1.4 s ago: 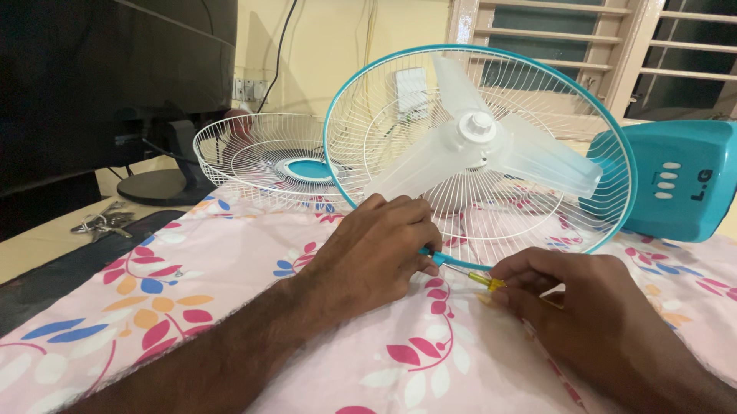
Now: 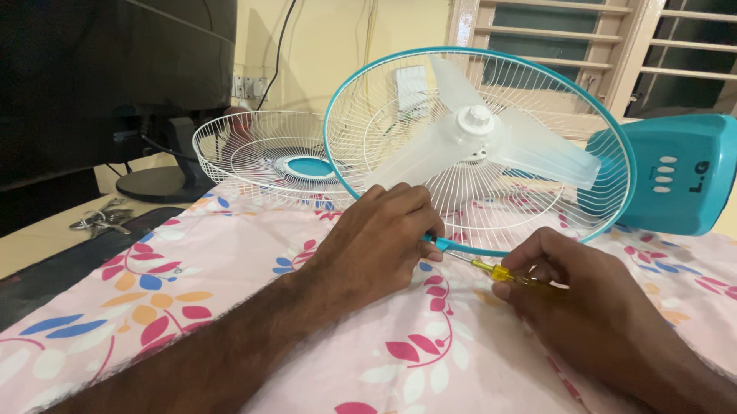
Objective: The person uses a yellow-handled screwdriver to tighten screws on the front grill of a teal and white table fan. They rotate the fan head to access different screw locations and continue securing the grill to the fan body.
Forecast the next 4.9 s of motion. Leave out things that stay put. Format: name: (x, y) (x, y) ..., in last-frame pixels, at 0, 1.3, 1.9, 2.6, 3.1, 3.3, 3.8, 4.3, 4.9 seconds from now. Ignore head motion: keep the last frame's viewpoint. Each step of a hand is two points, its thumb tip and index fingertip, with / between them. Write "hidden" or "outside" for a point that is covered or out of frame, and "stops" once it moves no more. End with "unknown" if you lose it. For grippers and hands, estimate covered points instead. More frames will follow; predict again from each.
right hand: (507, 295)/(516, 286) (516, 273)/(512, 269) (516, 281)/(519, 284) (508, 288)/(526, 280) (494, 294)/(521, 269) (502, 284)/(519, 271) (513, 282)/(514, 276) (504, 268)/(498, 281) (509, 286)/(506, 285)

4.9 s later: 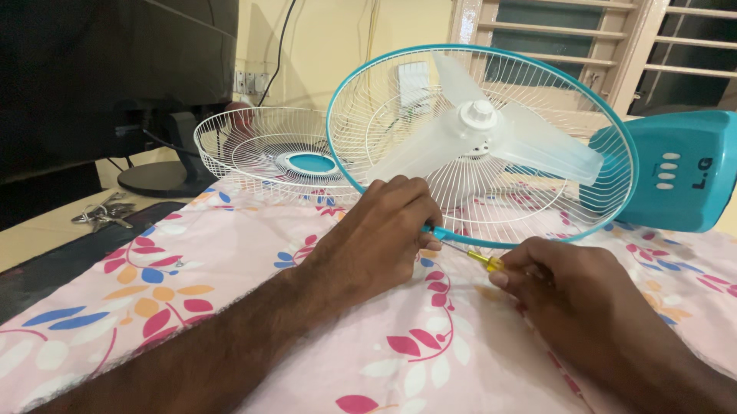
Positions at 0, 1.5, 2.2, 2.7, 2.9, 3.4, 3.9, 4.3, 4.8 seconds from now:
yellow-handled screwdriver: (493, 265) (493, 258) (497, 258) (500, 259) (497, 256) (494, 261) (499, 258) (499, 262) (493, 250)
right hand: (512, 282)/(509, 282) (516, 272)/(517, 294) (514, 263)/(515, 288) (513, 277)/(522, 274) (513, 264)/(516, 284) (508, 272)/(507, 280) (514, 277)/(524, 282) (496, 284)/(527, 275) (517, 250)/(506, 267)

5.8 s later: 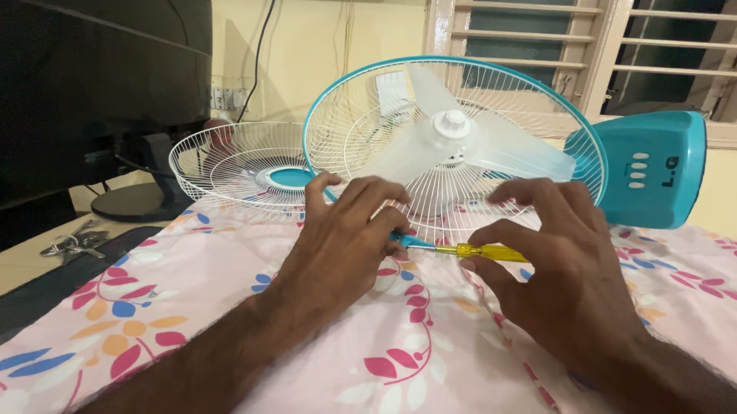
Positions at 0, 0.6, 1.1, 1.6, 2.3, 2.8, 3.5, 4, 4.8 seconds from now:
right hand: (478, 268)/(479, 247) (480, 264)/(482, 262) (468, 273)/(482, 264) (474, 271)/(482, 276) (470, 273)/(487, 265) (470, 278)/(479, 280) (481, 267)/(483, 295) (471, 277)/(487, 275) (462, 275)/(477, 283)

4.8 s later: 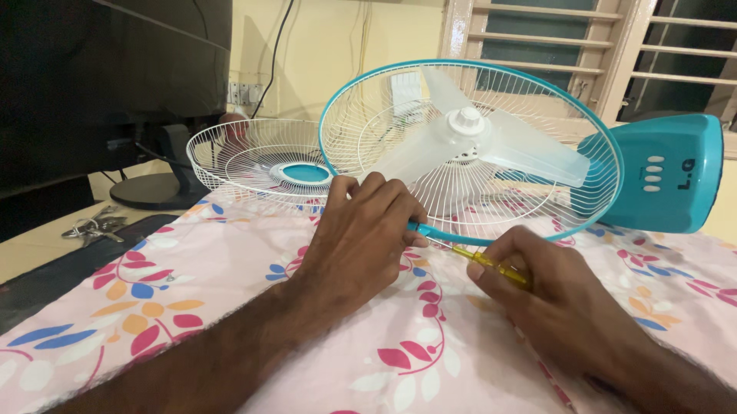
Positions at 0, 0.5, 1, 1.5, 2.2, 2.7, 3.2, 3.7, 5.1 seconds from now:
yellow-handled screwdriver: (478, 259) (475, 260) (471, 261) (485, 259) (509, 260) (494, 265) (478, 276) (462, 276) (502, 304)
left hand: (411, 238)/(416, 224) (415, 242)/(416, 226) (415, 240)/(418, 224) (416, 251)/(416, 234) (403, 289)/(400, 255) (417, 284)/(413, 258) (419, 266)/(416, 258) (422, 271)/(420, 268) (431, 295)/(435, 277)
right hand: (477, 271)/(491, 279) (491, 276)/(489, 290) (485, 264)/(490, 294) (486, 280)/(500, 274) (491, 294)/(513, 289) (469, 289)/(482, 269) (470, 294)/(474, 276) (472, 300)/(462, 279) (515, 321)/(513, 306)

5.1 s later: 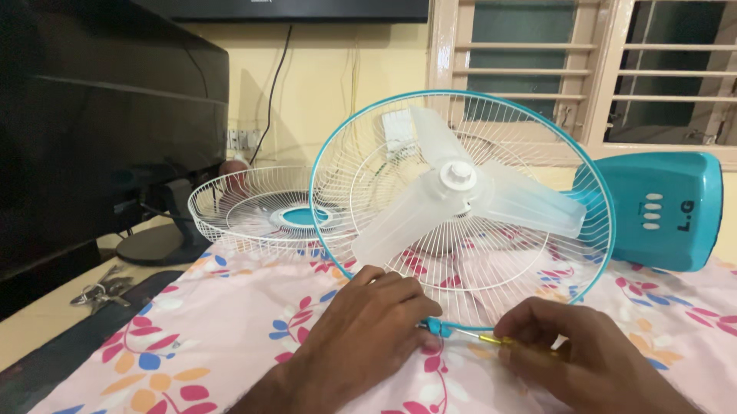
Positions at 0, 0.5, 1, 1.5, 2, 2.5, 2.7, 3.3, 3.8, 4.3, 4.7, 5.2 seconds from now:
yellow-handled screwdriver: (502, 342) (496, 272) (477, 264) (480, 280) (480, 273) (478, 264) (476, 264) (474, 265) (483, 268) (484, 271) (480, 274) (479, 275)
teal and white table fan: (471, 202) (465, 178) (465, 186) (462, 189) (456, 194) stops
left hand: (429, 341)/(432, 322) (416, 283)/(423, 269) (428, 276)/(442, 255) (420, 271)/(429, 256) (402, 260)/(421, 241) (397, 259)/(419, 241) (399, 258)/(419, 240) (396, 259)/(416, 240) (399, 265)/(418, 250) (398, 266)/(414, 248) (399, 279)/(415, 255) (396, 287)/(415, 258)
right hand: (516, 360)/(514, 343) (503, 292)/(503, 277) (475, 279)/(477, 258) (483, 299)/(485, 280) (480, 283)/(477, 269) (493, 269)/(481, 261) (490, 271)/(480, 261) (477, 282)/(472, 266) (475, 283)/(482, 267) (473, 284)/(483, 272) (469, 280)/(476, 261) (468, 281)/(475, 269)

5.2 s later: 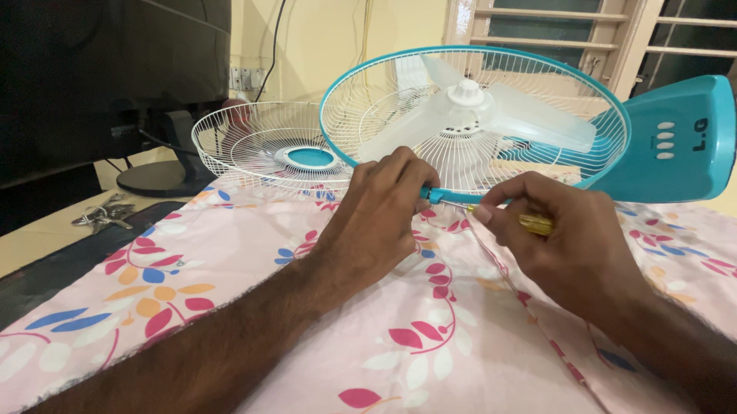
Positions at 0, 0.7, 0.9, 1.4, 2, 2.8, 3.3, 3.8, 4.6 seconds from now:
yellow-handled screwdriver: (497, 214) (499, 215) (496, 216) (500, 213) (492, 206) (486, 229) (498, 210) (485, 216) (494, 218)
teal and white table fan: (480, 120) (478, 122) (477, 122) (479, 122) (479, 132) (483, 139) stops
left hand: (409, 222)/(431, 191) (417, 212)/(434, 194) (417, 210)/(433, 184) (412, 220)/(439, 184) (437, 254)/(449, 210) (408, 249)/(425, 246) (423, 256)/(424, 246) (416, 257)/(429, 245) (418, 250)/(426, 245)
right hand: (485, 218)/(493, 208) (481, 236)/(486, 201) (479, 232)/(491, 198) (484, 232)/(484, 206) (467, 249)/(499, 228) (481, 270)/(497, 254) (476, 270)/(483, 258) (479, 270)/(491, 239) (476, 268)/(485, 262)

